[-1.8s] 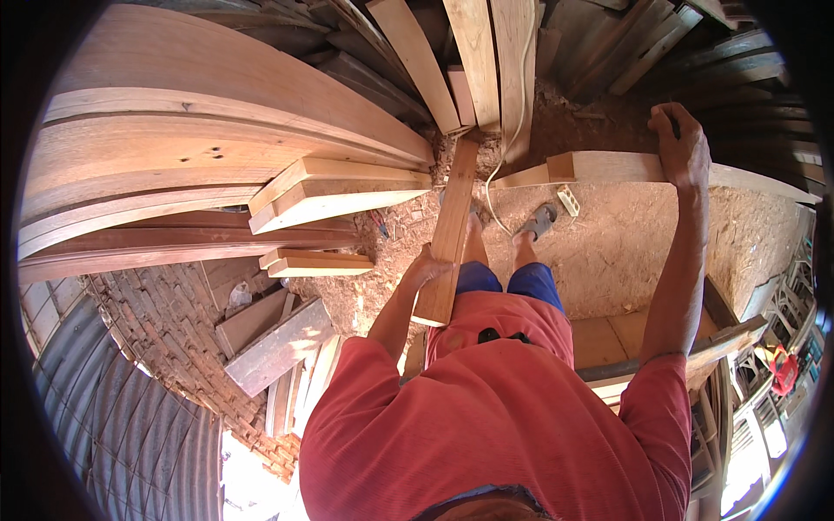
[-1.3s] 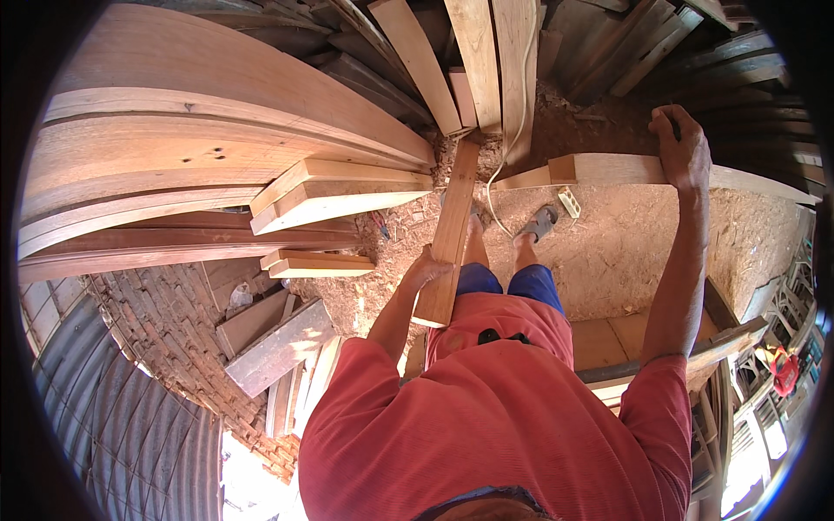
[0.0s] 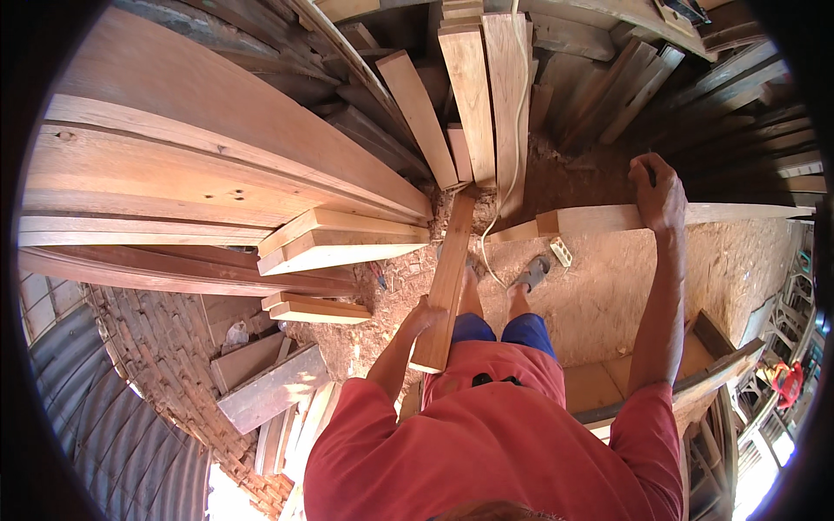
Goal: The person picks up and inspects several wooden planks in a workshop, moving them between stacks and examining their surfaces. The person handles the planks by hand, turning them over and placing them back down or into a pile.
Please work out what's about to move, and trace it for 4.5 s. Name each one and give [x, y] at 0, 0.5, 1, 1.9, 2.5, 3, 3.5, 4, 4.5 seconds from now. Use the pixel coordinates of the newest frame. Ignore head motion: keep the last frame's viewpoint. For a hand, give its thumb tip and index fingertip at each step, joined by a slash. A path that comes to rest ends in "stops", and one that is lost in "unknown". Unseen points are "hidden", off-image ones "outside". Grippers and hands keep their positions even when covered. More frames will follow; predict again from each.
reddish-brown wooden plank: [444, 283] [445, 281] [450, 278] [463, 270] [456, 247] [434, 176] [431, 171] [458, 179] [630, 71]
paneled wooden door: [632, 219] [639, 218] [640, 223] [682, 241] [671, 226] [694, 238] [701, 239] [692, 242] [742, 282]
left hand: [450, 311]/[427, 298] [447, 309]/[426, 292] [439, 305]/[425, 293] [451, 301]/[451, 280] [437, 252]/[450, 246] [378, 158]/[412, 160] [400, 167]/[416, 173] [454, 184]/[442, 161] unknown
right hand: [635, 163]/[637, 163] [633, 161]/[635, 163] [626, 154]/[628, 150] [629, 150]/[630, 148] [630, 154]/[633, 154] [622, 150]/[622, 149] [624, 153]/[624, 154] [631, 153]/[633, 154] [551, 205]/[553, 165]

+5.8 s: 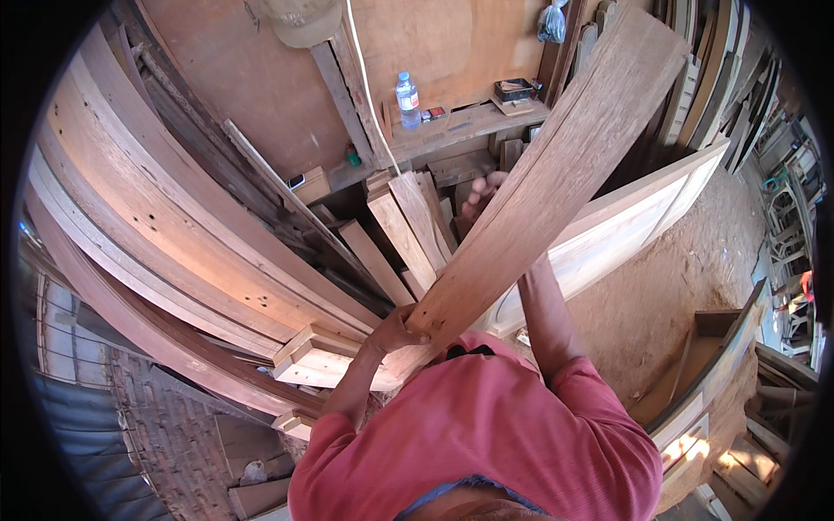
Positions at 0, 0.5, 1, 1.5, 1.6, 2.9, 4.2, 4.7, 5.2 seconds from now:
reddish-brown wooden plank: [541, 195] [503, 220] [503, 255] [512, 235] [515, 227] [495, 231] [533, 270] [552, 278] [539, 289]
left hand: [431, 341]/[433, 314] [416, 321]/[417, 322] [430, 328]/[422, 319] [444, 304]/[430, 296] [443, 305]/[429, 297] [424, 258]/[438, 265] [422, 360]/[418, 241] [465, 349]/[474, 224] [377, 299]/[378, 276]
right hand: [535, 183]/[497, 179] [546, 207]/[537, 197] [560, 217]/[549, 210] [553, 224]/[531, 212] [551, 227]/[530, 215] [535, 212]/[514, 199] [625, 259]/[608, 244] [617, 295]/[601, 280] [614, 281]/[603, 270]

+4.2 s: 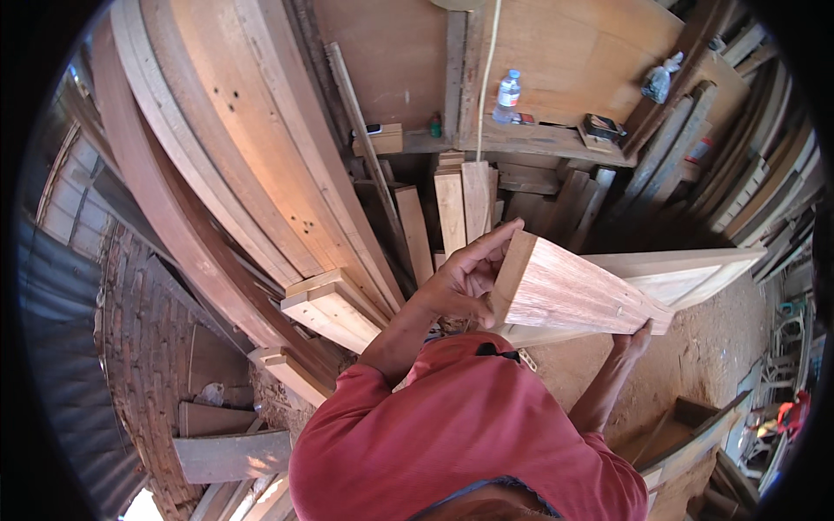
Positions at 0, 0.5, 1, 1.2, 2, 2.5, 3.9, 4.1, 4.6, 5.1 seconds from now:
reddish-brown wooden plank: [580, 292] [594, 305] [575, 313] [582, 307] [582, 272] [575, 286] [524, 245] [526, 243] [517, 227] [446, 211]
left hand: [483, 333]/[512, 223] [535, 333]/[565, 228] [425, 265]/[431, 245] [394, 276]/[397, 268] [503, 307]/[497, 287] [489, 317]/[479, 305] [465, 269]/[476, 267] [480, 271]/[471, 270] [481, 241]/[474, 250] [448, 231]/[434, 204]
right hand: [650, 315]/[639, 297] [630, 346]/[620, 327] [635, 331]/[627, 318] [617, 312]/[611, 301] [539, 303]/[536, 288] [602, 289]/[594, 274] [546, 225]/[545, 215] [547, 222]/[545, 214] [541, 217]/[533, 211] [460, 241]/[461, 225]

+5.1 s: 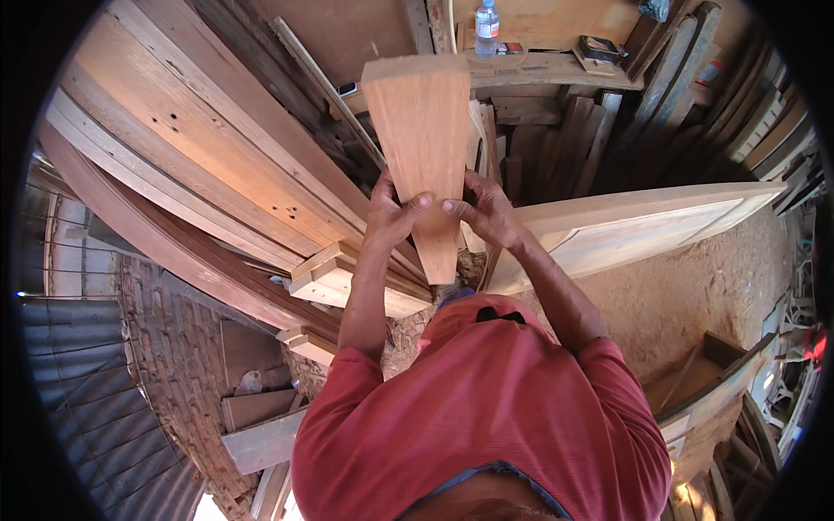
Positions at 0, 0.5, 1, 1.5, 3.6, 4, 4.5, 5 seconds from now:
reddish-brown wooden plank: [427, 169] [443, 219] [421, 210] [422, 203] [413, 150] stops
paneled wooden door: [625, 231] [602, 196] [600, 188] [600, 182] stops
wide plank with tenon end: [487, 143] [487, 143] [487, 143] [487, 143] [458, 169] [455, 177] [466, 190] [455, 183]
left hand: [432, 193]/[414, 163] [443, 234]/[433, 223] [424, 225]/[421, 217] [417, 208]/[403, 199] [457, 164]/[438, 156] [445, 190]/[429, 178] [456, 215]/[449, 196] [448, 203]/[438, 189]
right hand: [448, 202]/[447, 182] [526, 191]/[534, 185] stops

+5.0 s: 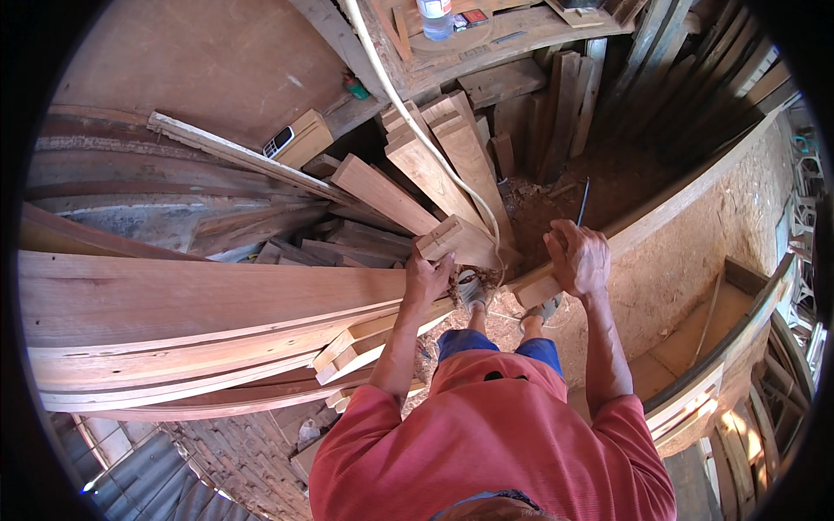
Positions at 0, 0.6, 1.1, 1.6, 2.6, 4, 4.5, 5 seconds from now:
paneled wooden door: [645, 219] [644, 222] [631, 220] [626, 222] [628, 220] [634, 214] stops
wide plank with tenon end: [459, 242] [450, 251] [455, 295] [458, 298] [453, 254] [471, 164] stops
pale plank with tenon end: [433, 180] [433, 180] [433, 180] [433, 180] [433, 180] [433, 180] [442, 172] [452, 227]
left hand: [453, 252]/[436, 236] [436, 264]/[420, 245] [438, 319]/[440, 290] [438, 324]/[445, 293] [440, 264]/[432, 243] [463, 149]/[440, 135] [418, 162]/[398, 130] [434, 254]/[427, 229]

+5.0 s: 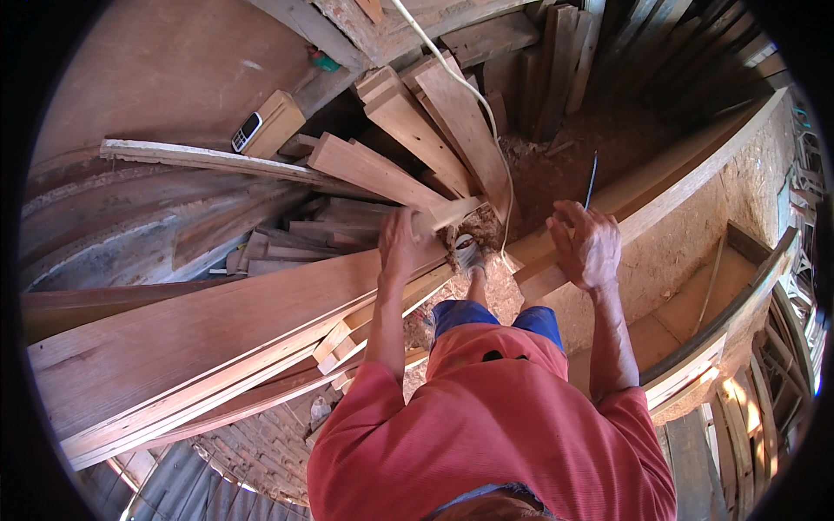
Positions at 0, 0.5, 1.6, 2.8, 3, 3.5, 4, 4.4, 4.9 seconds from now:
pale plank with tenon end: [443, 215] [471, 247] [424, 234] [409, 218] [404, 215] [401, 214] [397, 199] stops
knotty plank with tenon end: [417, 135] [417, 135] [417, 135] [417, 135] [417, 135] [417, 135] [417, 135] [427, 140] [436, 194]
left hand: [426, 232]/[417, 207] [468, 282]/[473, 253] [397, 231]/[362, 217] [383, 218]/[366, 198] [373, 207]/[357, 191] [363, 200]/[347, 186] [374, 156]/[343, 136] [412, 127]/[384, 96] [422, 205]/[412, 180]

